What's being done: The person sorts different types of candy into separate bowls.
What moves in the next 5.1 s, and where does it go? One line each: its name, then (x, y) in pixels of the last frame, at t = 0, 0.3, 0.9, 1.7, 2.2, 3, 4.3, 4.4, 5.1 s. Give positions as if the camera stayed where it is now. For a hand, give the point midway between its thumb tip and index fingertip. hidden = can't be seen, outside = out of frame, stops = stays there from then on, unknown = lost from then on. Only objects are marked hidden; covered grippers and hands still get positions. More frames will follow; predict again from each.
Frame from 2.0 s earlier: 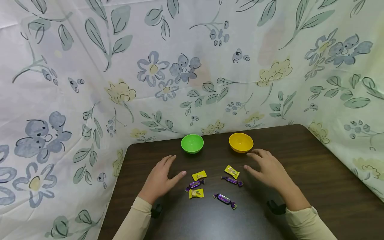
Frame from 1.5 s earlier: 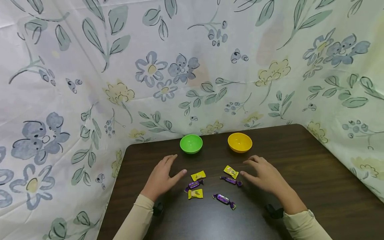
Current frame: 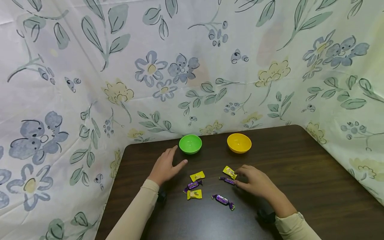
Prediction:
purple wrapped candy: (230, 181) (230, 181) (230, 181) (227, 181) (227, 180) (223, 175) (201, 146) (199, 144) (190, 149)
left hand: (181, 154) (181, 151) (184, 148) (185, 145) stops
right hand: (235, 180) (234, 180) (232, 180) (229, 182) (229, 183) (225, 179) (202, 150) (200, 148) (198, 147)

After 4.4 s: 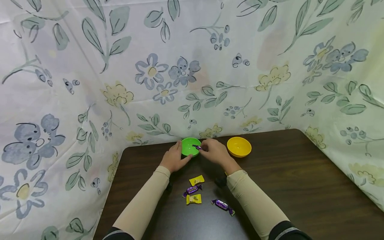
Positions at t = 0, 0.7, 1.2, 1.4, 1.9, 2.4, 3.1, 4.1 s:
purple wrapped candy: (199, 147) (189, 152) stops
purple wrapped candy: (223, 205) (223, 205) (223, 205) (223, 205) (223, 205) (220, 203) (219, 200) (196, 147)
right hand: (199, 151) (198, 150) (208, 159) (212, 165) (220, 184) (221, 205) (221, 204) (196, 149)

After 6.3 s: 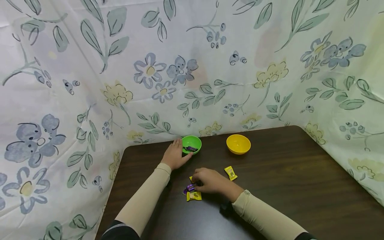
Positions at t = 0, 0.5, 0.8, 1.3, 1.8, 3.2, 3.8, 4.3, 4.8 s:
purple wrapped candy: (191, 187) (191, 188) (190, 189) (193, 175) (199, 141) hidden hidden hidden hidden
right hand: (194, 188) (193, 189) (193, 190) (196, 178) (201, 144) (226, 164) (242, 163) (246, 149) (244, 144)

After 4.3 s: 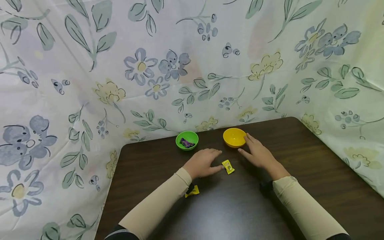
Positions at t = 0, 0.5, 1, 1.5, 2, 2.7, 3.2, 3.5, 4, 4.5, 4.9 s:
yellow wrapped candy: (228, 167) (228, 167) (230, 170) (228, 171) (221, 150) (234, 140) stops
left hand: (222, 160) (228, 167) (229, 171) (224, 173) (220, 153) (226, 138) (211, 158) (200, 166) (197, 169) (197, 175) (194, 175)
right hand: (242, 143) (240, 138) stops

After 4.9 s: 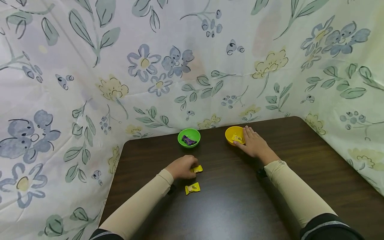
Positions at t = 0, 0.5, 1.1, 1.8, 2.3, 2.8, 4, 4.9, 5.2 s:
yellow wrapped candy: (197, 169) (199, 168) (213, 152) (219, 141) (229, 142) hidden hidden hidden hidden
yellow wrapped candy: (193, 188) (193, 188) (193, 188) (193, 188) (193, 188) (193, 188) (194, 187) (195, 185) (201, 178)
yellow bowl: (237, 135) (237, 135) (235, 137) (232, 138) (230, 140) hidden (229, 140) stops
left hand: (196, 173) (197, 171) (213, 156) (220, 143) (226, 139) (216, 147) (195, 187) (194, 188) (200, 181)

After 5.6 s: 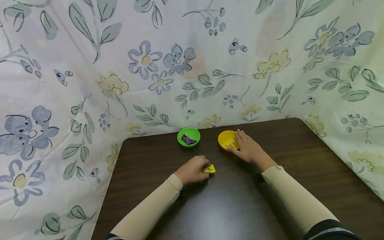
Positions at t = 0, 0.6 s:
yellow wrapped candy: (209, 169) (217, 146)
left hand: (209, 172) (216, 149)

